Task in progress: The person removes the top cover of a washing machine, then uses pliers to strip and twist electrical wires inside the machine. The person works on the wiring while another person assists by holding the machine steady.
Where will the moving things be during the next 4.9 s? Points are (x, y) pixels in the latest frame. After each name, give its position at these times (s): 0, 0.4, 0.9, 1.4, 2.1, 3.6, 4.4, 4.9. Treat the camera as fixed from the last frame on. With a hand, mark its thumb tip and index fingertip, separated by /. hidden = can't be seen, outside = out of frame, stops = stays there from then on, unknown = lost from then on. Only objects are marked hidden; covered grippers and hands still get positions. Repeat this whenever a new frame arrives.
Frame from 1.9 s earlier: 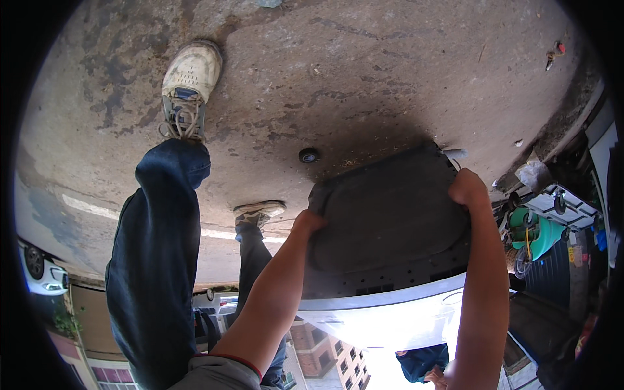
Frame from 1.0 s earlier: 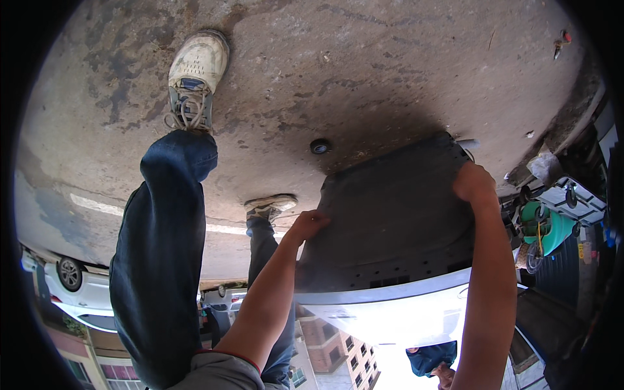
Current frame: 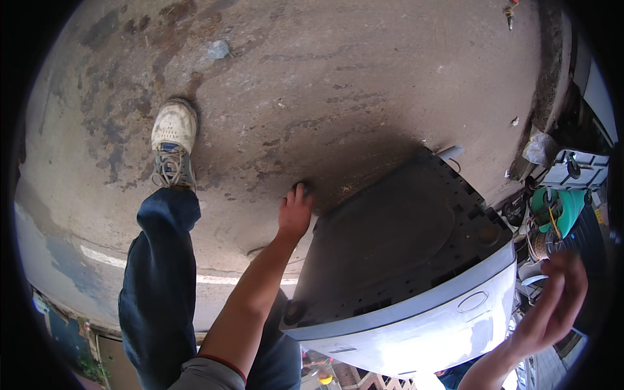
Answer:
white washing machine: (409, 297) (409, 297) (409, 297) (426, 296) (429, 302) (421, 320) (395, 373) (395, 373)
round black rubber foot: (301, 187) (288, 177) (246, 183) (195, 330) outside outside hidden hidden
yellow and cream top cover: hidden hidden hidden (495, 368) (495, 368) (495, 368) (495, 368) (522, 382)
left hand: (306, 207)/(309, 196) (283, 195)/(284, 188) (253, 194)/(252, 173) (213, 357)/(201, 327) outside outside unknown
right hand: (558, 280)/(572, 253) (445, 380)/(447, 378) (410, 375)/(408, 372) (402, 360)/(402, 355) (383, 384)/(400, 378) outside outside (495, 363)/(501, 345)

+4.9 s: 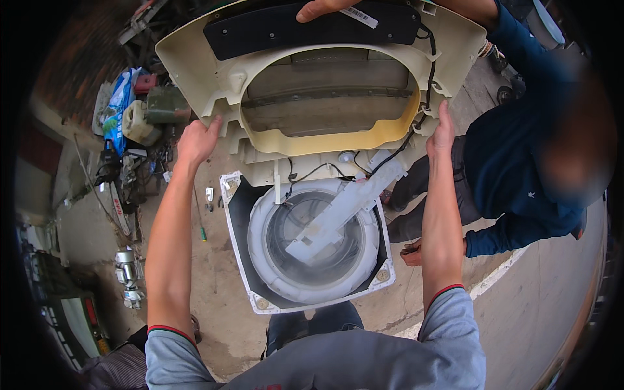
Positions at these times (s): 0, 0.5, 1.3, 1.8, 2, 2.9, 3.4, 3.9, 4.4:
round black rubber foot: hidden hidden (245, 261) hidden hidden (304, 231) stops
yellow and cream top cover: (327, 90) (275, 101) (252, 110) stops
black wire harness with colored ends: (385, 162) (385, 162) (385, 162) (385, 162) (385, 162) (385, 162) (385, 162) (342, 161) (340, 161)
left hand: (219, 120)/(209, 133) (174, 144)/(171, 148) (240, 242)/(252, 242) (300, 285)/(307, 282) (289, 294)/(292, 290) (235, 303)/(239, 304) (310, 180)/(312, 174) (321, 175)/(320, 175) (315, 176)/(317, 174)
right hand: (443, 101)/(436, 100) (407, 87)/(400, 79) (368, 248)/(362, 243) (304, 305)/(309, 298) (297, 310)/(306, 307) (301, 228)/(306, 231) (338, 180)/(335, 180) (327, 180)/(324, 182) (348, 219)/(352, 215)

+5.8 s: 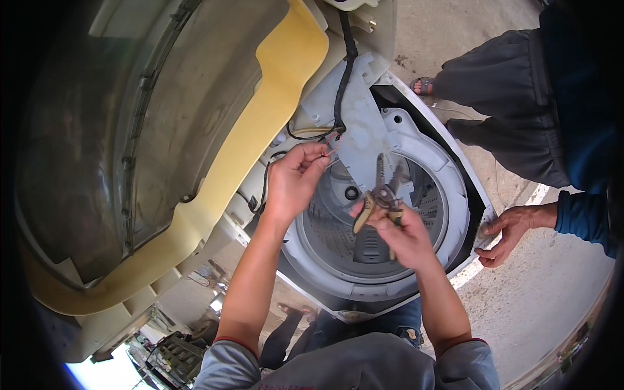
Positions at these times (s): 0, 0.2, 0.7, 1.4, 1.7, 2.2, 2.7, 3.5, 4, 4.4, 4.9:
wire stripping pliers: (382, 198) (369, 195) (356, 184) (353, 176) (347, 168) (349, 167) (358, 180) (351, 173) (364, 169) (474, 166) (431, 188)
left hand: (323, 159)/(320, 147) (322, 163)/(321, 149) (323, 164)/(320, 149) (327, 156)/(326, 147) (329, 160)/(329, 153) (329, 161)/(329, 154) (322, 164)/(324, 152) (324, 167)/(324, 155) (335, 166)/(321, 160) (334, 172)/(320, 154) (328, 149)/(333, 133)
right hand: (374, 225)/(374, 222) (358, 215)/(376, 193) (346, 204)/(364, 183) (345, 200)/(353, 184) (343, 194)/(347, 176) (343, 190)/(347, 172) (355, 202)/(373, 171) (358, 194)/(366, 166) (356, 190)/(372, 164) (462, 173)/(491, 140) (409, 196)/(422, 166)

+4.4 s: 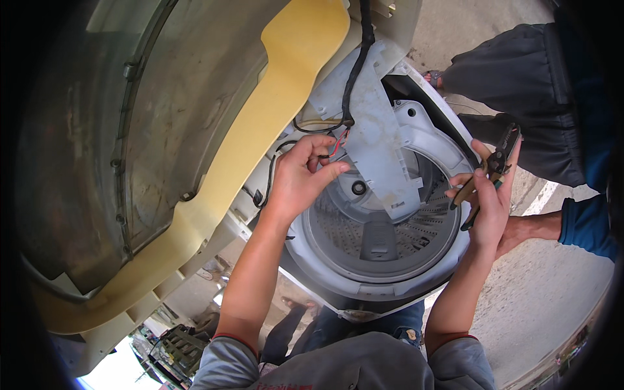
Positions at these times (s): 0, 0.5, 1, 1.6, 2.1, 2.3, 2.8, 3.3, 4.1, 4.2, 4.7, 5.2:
wire stripping pliers: (493, 167) (445, 187) (376, 137) (394, 130) (395, 125) (394, 132) (382, 174) (373, 157) stops
left hand: (344, 167)/(330, 147) (339, 143)/(344, 125) (339, 144)/(339, 131) (349, 144)/(357, 131) (350, 140)/(354, 128) (352, 141)/(353, 130) (355, 136)/(356, 133) stops
right hand: (479, 172)/(508, 140) (423, 195)/(437, 163) (353, 145)/(366, 128) (371, 141)/(378, 121) (372, 142)/(376, 123) (372, 146)/(378, 127) (373, 186)/(390, 160) (370, 169)/(385, 143) (366, 173)/(382, 142) (365, 172)/(382, 142) (353, 166)/(356, 150) (356, 166)/(356, 147)

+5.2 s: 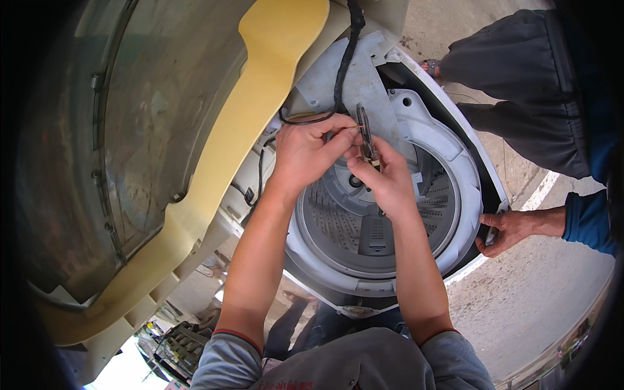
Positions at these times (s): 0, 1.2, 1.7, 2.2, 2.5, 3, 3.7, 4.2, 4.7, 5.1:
wire stripping pliers: (368, 145) (367, 141) (382, 141) (496, 120) (491, 117) (488, 101) (399, 156) (359, 141) stops
left hand: (347, 133)/(350, 128) (351, 137)/(347, 130) (365, 148)/(337, 137) (358, 145)/(348, 127) (351, 141)/(346, 123) (351, 139)/(346, 126) (342, 125)/(346, 120) (336, 127)/(340, 129) stops
right hand: (349, 160)/(349, 140) (353, 149)/(363, 136) (369, 150)/(376, 136) (487, 112)/(506, 85) (484, 110)/(477, 105) (486, 98)/(477, 91) (389, 172)/(403, 133) (363, 169)/(374, 125) stops

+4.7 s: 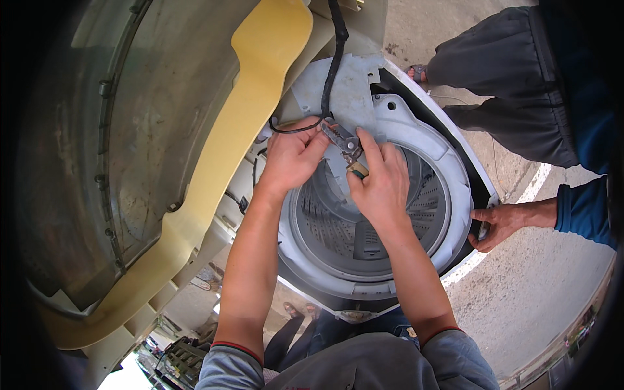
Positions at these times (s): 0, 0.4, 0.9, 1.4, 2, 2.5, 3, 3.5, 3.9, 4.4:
wire stripping pliers: (349, 148) (350, 148) (365, 152) (447, 147) (460, 217) (419, 260) (391, 164) (360, 137) (362, 137) (377, 145)
left hand: (326, 134)/(331, 131) (326, 137)/(330, 134) (354, 148)/(338, 136) (356, 149)/(337, 130) (314, 242)/(303, 221) (319, 173)/(313, 156) (315, 144)/(315, 134) (324, 147)/(327, 136) (314, 140)/(320, 128) (329, 149)/(322, 138)
right hand: (355, 176)/(360, 132) (356, 174)/(360, 132) (369, 175)/(367, 139) (424, 156)/(433, 131) (444, 225)/(457, 188) (409, 270)/(410, 233) (360, 179)/(370, 157) (329, 142)/(346, 126) (335, 142)/(348, 124) (357, 156)/(354, 138)

